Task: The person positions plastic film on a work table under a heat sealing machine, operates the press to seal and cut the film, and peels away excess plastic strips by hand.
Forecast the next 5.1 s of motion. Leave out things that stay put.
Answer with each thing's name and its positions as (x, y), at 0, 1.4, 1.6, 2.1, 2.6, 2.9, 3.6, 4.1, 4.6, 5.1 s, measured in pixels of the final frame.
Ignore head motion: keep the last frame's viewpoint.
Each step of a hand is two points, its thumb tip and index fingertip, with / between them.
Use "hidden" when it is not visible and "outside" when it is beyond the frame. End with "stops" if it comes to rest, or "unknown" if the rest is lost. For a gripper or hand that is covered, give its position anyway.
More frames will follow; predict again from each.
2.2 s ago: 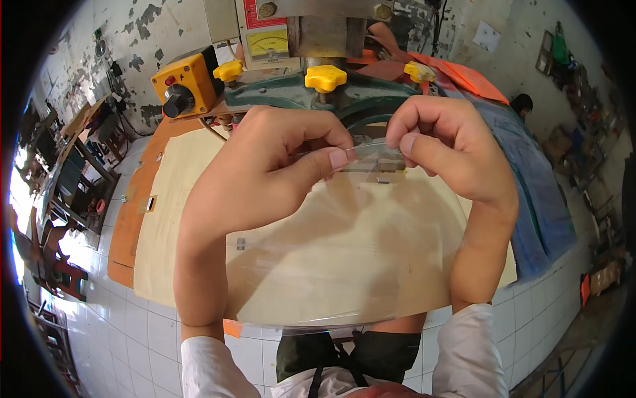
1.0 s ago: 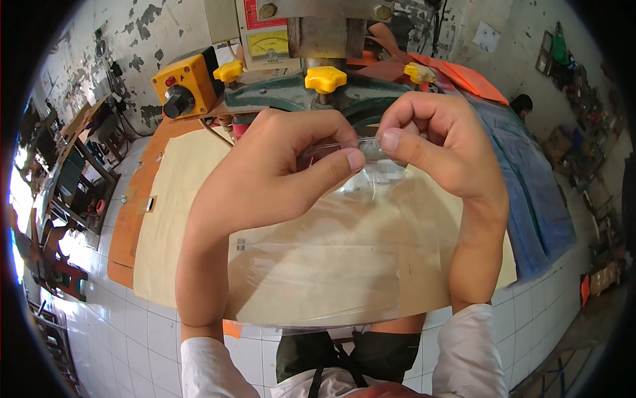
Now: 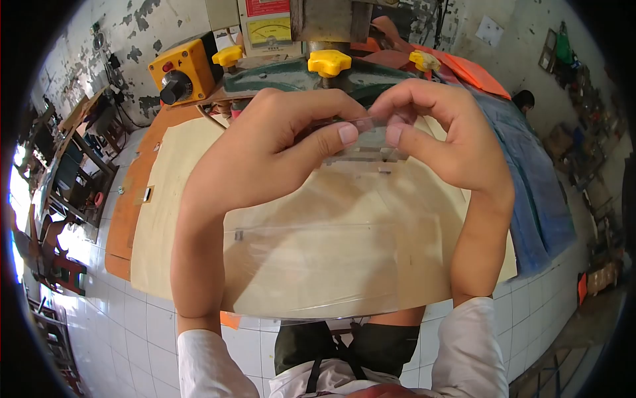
clear plastic film sheet: (336, 204) (337, 221) (338, 220) (340, 220) (340, 219) (340, 218) (339, 219) (339, 218) (342, 217) (349, 214)
left hand: (353, 128)/(347, 135) (354, 151)/(366, 135) (359, 149)/(367, 132) (356, 151)/(367, 136) (360, 152)/(372, 140) (361, 146)/(368, 133) (358, 149)/(363, 138) (358, 151)/(370, 135) (356, 152)/(373, 142) (374, 145)/(370, 130)
right hand: (388, 133)/(379, 117) (390, 150)/(376, 148) (391, 148)/(379, 147) (390, 148)/(379, 147) (393, 147)/(384, 146) (393, 147)/(381, 147) (392, 147)/(385, 149) (395, 148)/(384, 144) (394, 144)/(382, 144) (416, 141)/(408, 144)

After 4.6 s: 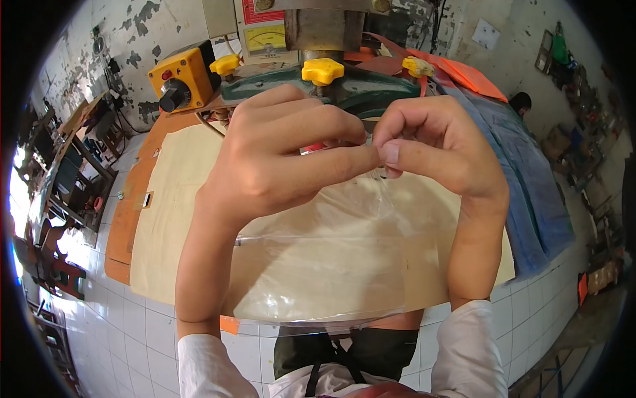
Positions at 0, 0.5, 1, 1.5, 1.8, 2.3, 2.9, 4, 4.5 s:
clear plastic film sheet: (336, 224) (342, 221) (338, 227) (349, 226) (354, 220) (343, 218) (342, 217) (344, 218) (338, 224)
left hand: (349, 162)/(365, 152) (366, 154)/(363, 140) (363, 157)/(356, 153) (356, 161)/(349, 163) (352, 158)/(339, 158) (350, 154)/(336, 150) (343, 150)/(328, 148) (335, 172)/(315, 161) (359, 156)/(353, 157)
right hand: (385, 153)/(374, 153) (406, 150)/(399, 153) (389, 158)/(389, 148) (424, 160)/(427, 150) (420, 142)/(425, 141) (396, 141)/(402, 140) (396, 132)/(398, 137) (410, 143)/(410, 151) (378, 149)/(384, 152)

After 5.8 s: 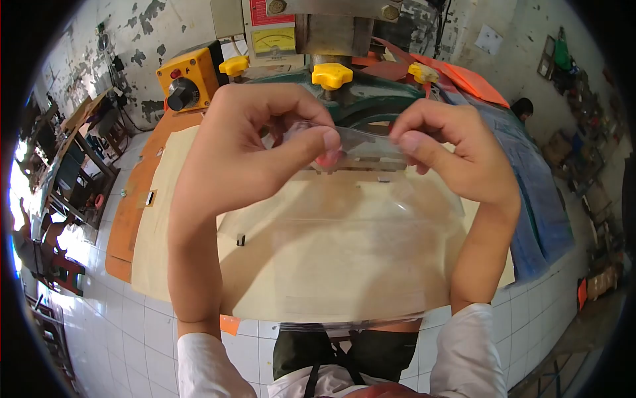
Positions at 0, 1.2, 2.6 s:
clear plastic film sheet: (343, 189) (364, 204) (347, 219)
left hand: (330, 144)/(319, 138) (290, 168)/(290, 125) (321, 124)/(348, 99)
right hand: (401, 144)/(403, 144) (382, 141)/(379, 141) (381, 165)/(369, 154)

